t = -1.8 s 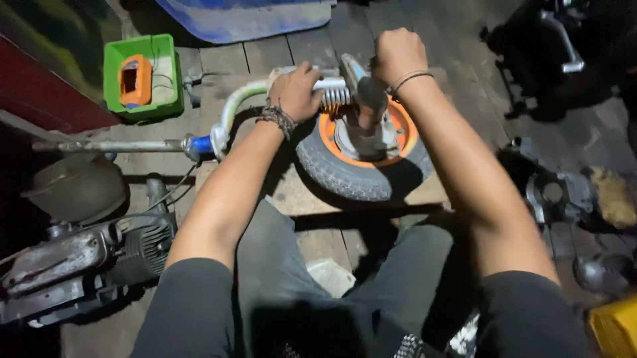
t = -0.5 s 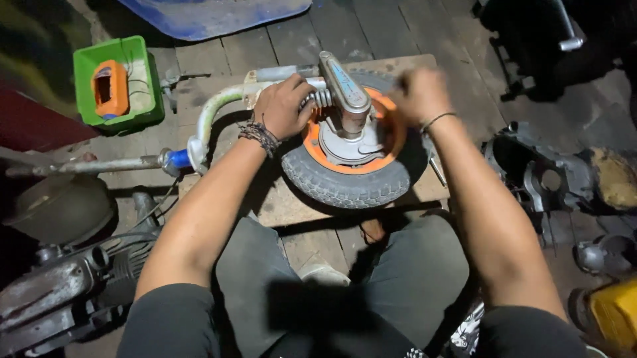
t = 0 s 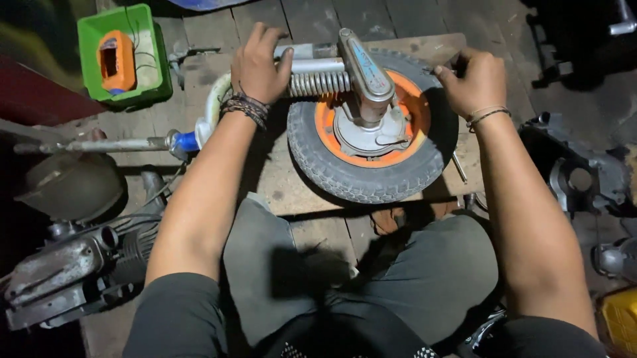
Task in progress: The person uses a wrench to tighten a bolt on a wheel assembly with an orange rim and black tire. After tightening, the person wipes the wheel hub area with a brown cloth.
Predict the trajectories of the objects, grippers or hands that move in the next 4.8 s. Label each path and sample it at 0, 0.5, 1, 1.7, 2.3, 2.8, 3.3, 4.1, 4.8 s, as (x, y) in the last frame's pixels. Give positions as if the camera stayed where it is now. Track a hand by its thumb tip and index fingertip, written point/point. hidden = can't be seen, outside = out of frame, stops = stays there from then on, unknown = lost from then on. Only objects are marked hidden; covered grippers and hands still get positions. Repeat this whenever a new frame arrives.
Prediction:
small metal wrench: (438, 70) (418, 62) (347, 110) stops
left hand: (288, 47)/(284, 35) (295, 56)/(291, 44) (293, 60)/(290, 49) (291, 61)/(287, 50) (287, 62)/(282, 52) (284, 56)/(279, 46) (285, 60)/(275, 52) stops
right hand: (435, 67)/(456, 81) (420, 60)/(425, 61) (339, 138)/(353, 143) (338, 132)/(340, 130) (333, 132)/(348, 139) (334, 130)/(345, 139) (345, 143)/(354, 149) (344, 132)/(348, 130) (352, 134)/(361, 127)

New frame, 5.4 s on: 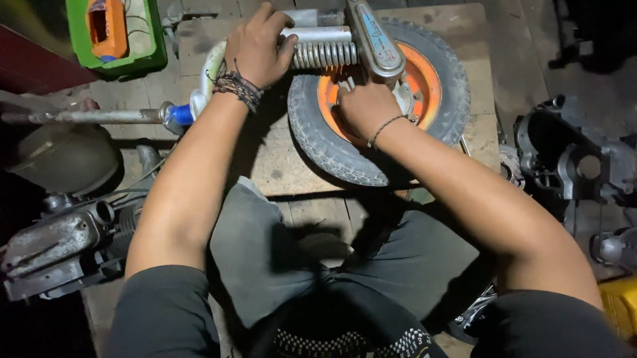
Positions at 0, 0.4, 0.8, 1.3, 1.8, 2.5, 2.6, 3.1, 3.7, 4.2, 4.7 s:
small metal wrench: (350, 85) (351, 82) (350, 79) (351, 80) hidden hidden hidden (416, 108) (441, 85) hidden hidden
left hand: (293, 35)/(287, 24) (290, 32)/(285, 22) (295, 33)/(289, 22) (295, 36)/(290, 24) (298, 36)/(293, 26) (305, 36)/(302, 25) (306, 37)/(303, 26) (315, 35)/(312, 25) (328, 36)/(324, 25) (364, 53)/(364, 37) (372, 70)/(369, 57)
right hand: (353, 106)/(353, 103) (362, 109)/(356, 99) (337, 94)/(340, 85) (343, 96)/(339, 89) (379, 124)/(388, 113) (381, 132)/(389, 129) (360, 130)/(370, 128) (420, 110)/(428, 106) (443, 81)/(462, 78) (429, 86)/(430, 76) (429, 68)/(437, 60)

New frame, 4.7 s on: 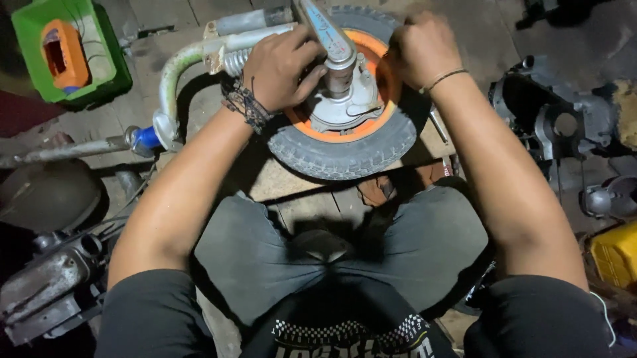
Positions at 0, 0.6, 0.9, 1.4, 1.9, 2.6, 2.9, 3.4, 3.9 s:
small metal wrench: hidden hidden hidden hidden hidden hidden (383, 58) (428, 21) hidden
left hand: (325, 64)/(320, 51) (326, 65)/(323, 51) (326, 65)/(321, 51) (326, 65)/(323, 51) (324, 68)/(322, 51) (325, 63)/(320, 50) (324, 64)/(320, 50) (314, 58)/(312, 42) (263, 24)/(256, 7)
right hand: (388, 51)/(395, 42) (374, 51)/(372, 49) (384, 34)/(394, 19) (366, 19)/(376, 20) (396, 18)/(404, 24) (368, 49)/(383, 50) (381, 55)/(401, 55) (416, 24)/(429, 38) (412, 2)/(421, 10)

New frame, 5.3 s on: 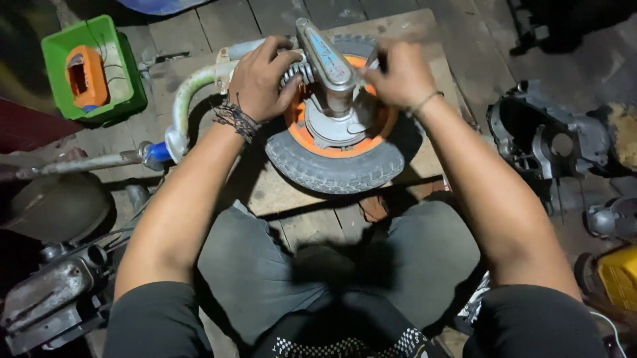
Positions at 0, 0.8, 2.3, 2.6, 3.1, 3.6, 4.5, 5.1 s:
small metal wrench: (371, 60) (404, 43) (369, 56) (378, 47) (385, 60) (398, 37) (322, 40) (310, 79)
left hand: (298, 74)/(297, 55) (295, 74)/(292, 59) (295, 76)/(292, 59) (295, 74)/(291, 59) (293, 73)/(289, 59) (294, 77)/(291, 62) (319, 53)/(327, 55) (311, 84)/(298, 93)
right hand: (356, 72)/(375, 75) (392, 49)/(409, 55) (355, 68)/(368, 70) (374, 47)/(389, 52) (368, 62)/(389, 63) (386, 41)/(406, 51) (328, 55)/(335, 50) (379, 26)/(374, 24)

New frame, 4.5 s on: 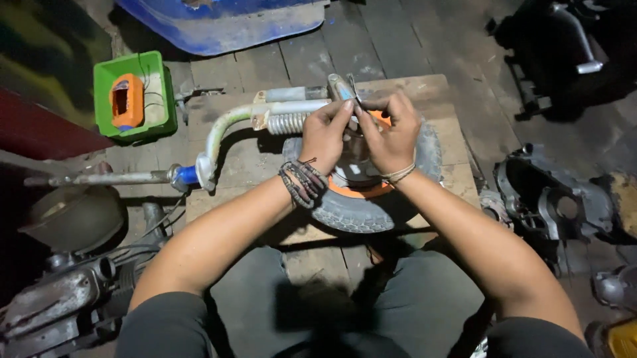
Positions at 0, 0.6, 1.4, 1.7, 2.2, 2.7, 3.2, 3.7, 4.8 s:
small metal wrench: (355, 93) (336, 123) (314, 128) (331, 132) (338, 129) hidden hidden hidden hidden
left hand: (350, 103)/(356, 106) (336, 127)/(324, 134) (311, 132)/(302, 140) (328, 132)/(316, 140) (335, 131)/(324, 136) (323, 120)/(310, 127) (308, 102)/(306, 104) (310, 107)/(314, 113) (324, 112)/(320, 109)
right hand: (359, 106)/(366, 103) (406, 88)/(402, 86) (397, 93)/(394, 91) (391, 97)/(388, 96) (386, 103)/(382, 97) (374, 117)/(375, 113) (372, 116)/(375, 113) (373, 115)/(377, 115) (362, 134)/(374, 118)

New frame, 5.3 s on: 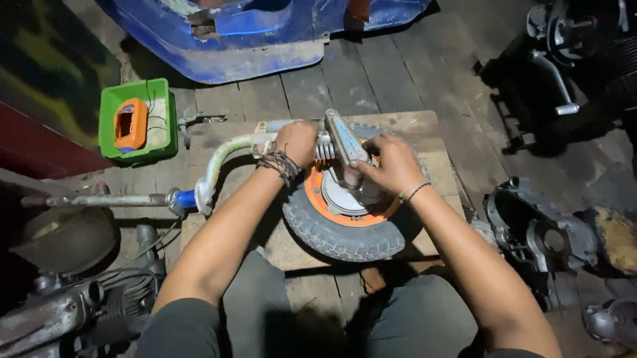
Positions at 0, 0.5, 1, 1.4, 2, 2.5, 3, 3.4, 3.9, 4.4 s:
small metal wrench: hidden hidden hidden hidden hidden (284, 116) (297, 125) (312, 125) stops
left hand: (314, 141)/(314, 140) (303, 137)/(302, 138) (312, 138)/(312, 137) (314, 138)/(315, 139) (315, 139)/(317, 138) (274, 118)/(273, 116) (289, 120)/(288, 122) (308, 127)/(304, 121) (307, 132)/(305, 123) (306, 134)/(302, 127)

